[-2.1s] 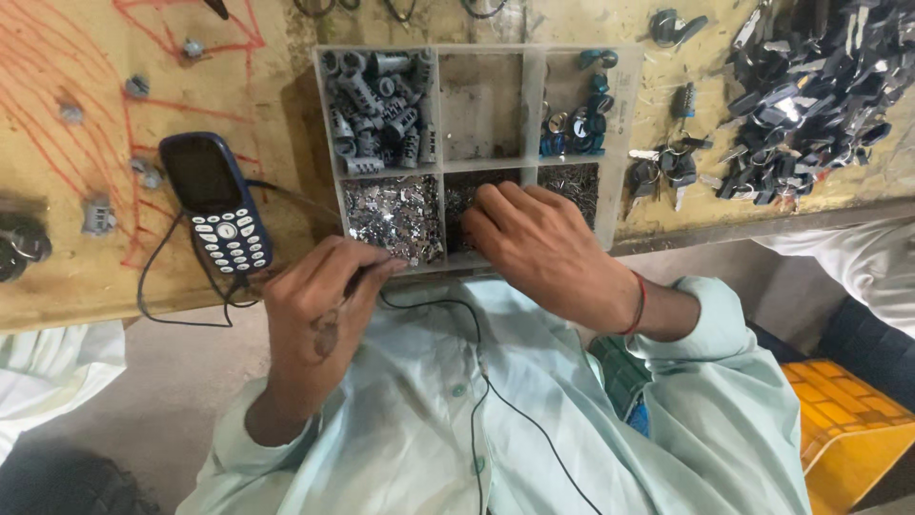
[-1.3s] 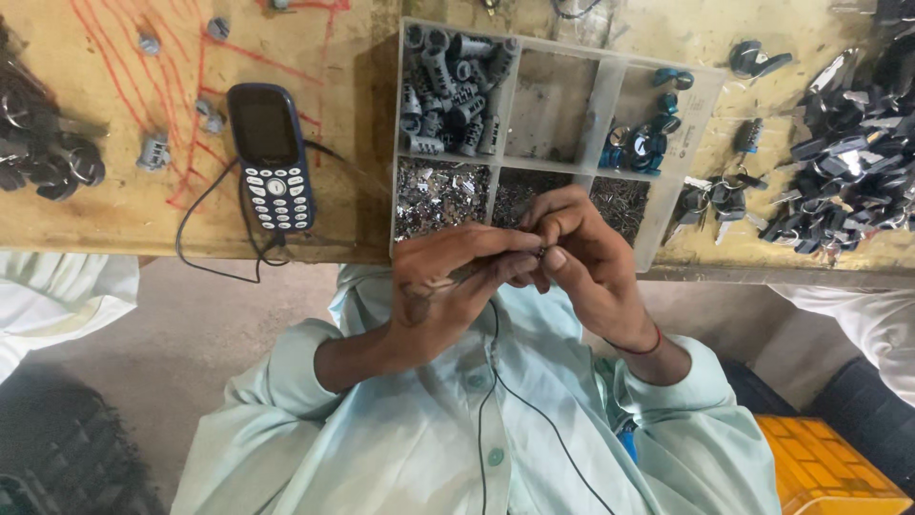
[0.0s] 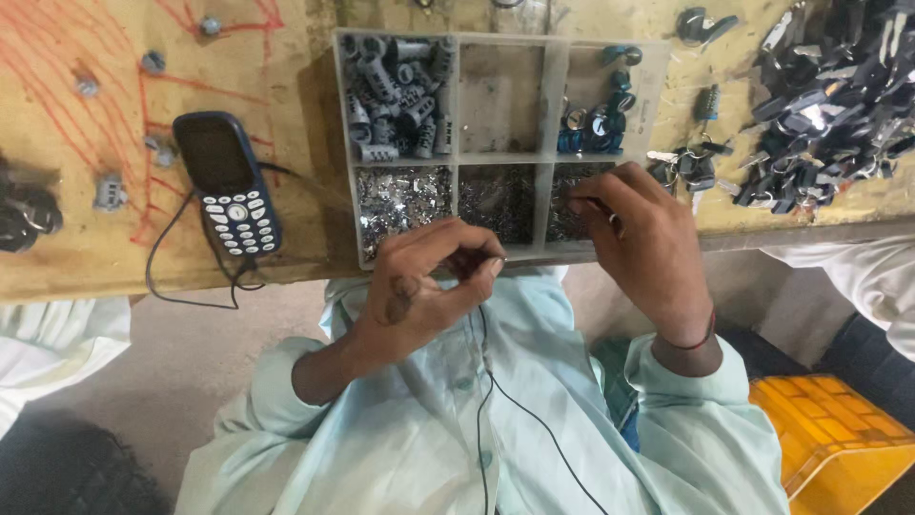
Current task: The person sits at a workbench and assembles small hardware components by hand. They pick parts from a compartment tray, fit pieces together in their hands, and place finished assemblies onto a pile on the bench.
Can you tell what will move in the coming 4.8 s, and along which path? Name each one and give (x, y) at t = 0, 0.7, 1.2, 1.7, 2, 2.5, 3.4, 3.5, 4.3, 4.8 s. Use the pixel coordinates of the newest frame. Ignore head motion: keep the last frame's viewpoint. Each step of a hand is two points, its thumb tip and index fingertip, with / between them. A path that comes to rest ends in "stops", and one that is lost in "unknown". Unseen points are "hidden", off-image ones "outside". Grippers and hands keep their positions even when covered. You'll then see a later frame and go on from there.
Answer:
left hand: (496, 267)/(495, 252) (504, 264)/(509, 249) (504, 273)/(516, 264) (521, 255)/(538, 249) (516, 279)/(529, 264) (489, 282)/(501, 268) (485, 265)/(478, 258) (490, 265)/(483, 258) (490, 258)/(478, 252) (504, 278)/(505, 253)
right hand: (581, 213)/(581, 200) (533, 266)/(545, 257) (519, 268)/(529, 266) (534, 262)/(549, 238) (528, 281)/(548, 254) (523, 275)/(531, 253) (529, 237)/(499, 211) (533, 238)/(502, 214) (535, 257)/(508, 247) (612, 115)/(626, 111)

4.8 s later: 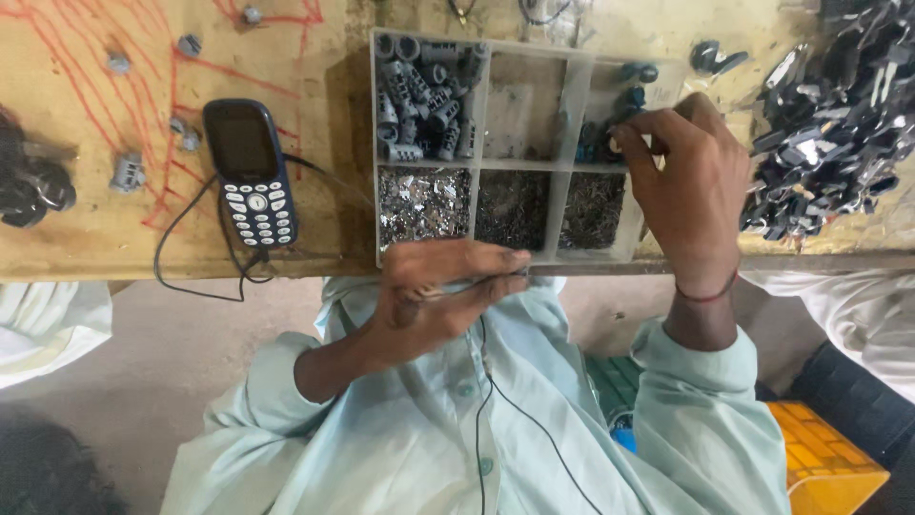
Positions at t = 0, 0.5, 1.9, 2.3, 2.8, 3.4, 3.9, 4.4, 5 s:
bunch of black-headed keys: (673, 193) (673, 193) (681, 192) (688, 205) (662, 289) (592, 303) hidden hidden (688, 179)
blue lock cap: (616, 142) (637, 143) (519, 265) (516, 271) (546, 283) (541, 288) (548, 309) (609, 271) (698, 215)
left hand: (513, 286)/(516, 262) (513, 272)/(517, 258) (520, 281)/(529, 253) (517, 288)/(526, 260) (545, 290)/(561, 262) (540, 307)/(549, 273) (539, 329)/(543, 297) (459, 269)/(470, 226) (416, 256)/(407, 247)
right hand: (622, 136)/(635, 133) (642, 145)/(641, 134) (685, 200)/(685, 182) (664, 226)/(671, 201) (654, 273)/(682, 239) (582, 295)/(599, 277) (576, 312)/(582, 292) (715, 219)/(716, 184) (517, 239)/(518, 230)

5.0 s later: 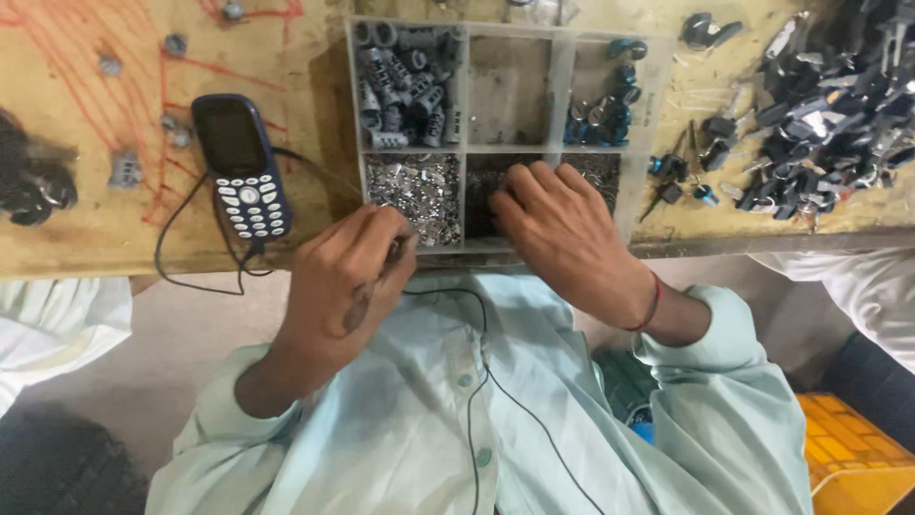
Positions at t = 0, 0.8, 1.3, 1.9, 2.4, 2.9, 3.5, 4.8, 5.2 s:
left hand: (412, 247)/(402, 238) (503, 252)/(517, 231) (509, 261)/(512, 241) (504, 258)/(502, 246) (521, 269)/(526, 254) (512, 285)/(519, 270) (499, 278)/(505, 265) (524, 271)/(518, 242) (520, 283)/(521, 268)
right hand: (516, 228)/(517, 219) (542, 257)/(538, 248) (534, 255)/(565, 221) (599, 210)/(601, 201) (547, 271)/(558, 262) (541, 271)/(540, 271) (506, 170)/(507, 160) (531, 254)/(535, 229) (596, 128)/(597, 105)

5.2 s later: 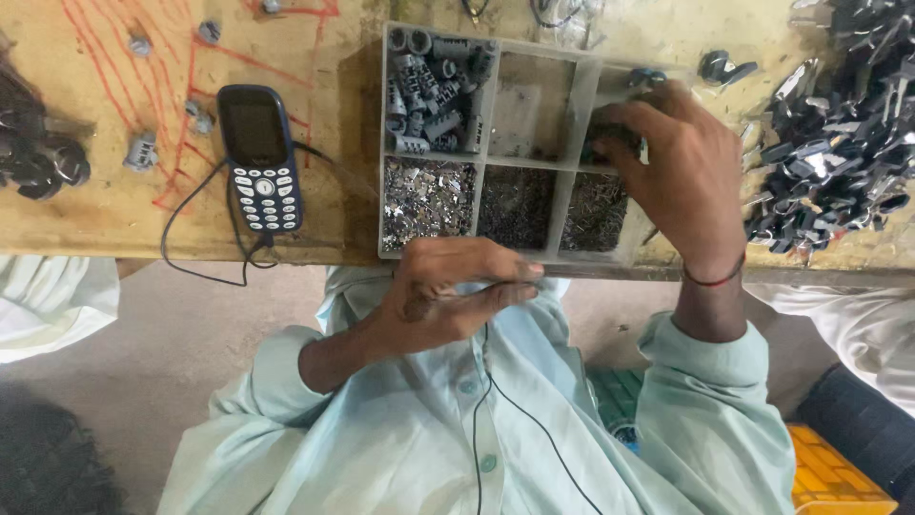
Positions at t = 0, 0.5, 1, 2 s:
bunch of black-headed keys: (696, 185) (696, 185) (696, 185) (753, 243)
blue lock cap: hidden (666, 159) (549, 273) (546, 292)
left hand: (527, 296)/(529, 281) (524, 291)/(524, 279) (520, 289)/(520, 279) (539, 307)/(560, 276)
right hand: (609, 152)/(613, 130) (657, 165)/(650, 155) (563, 276)/(559, 262) (814, 253)/(797, 236)

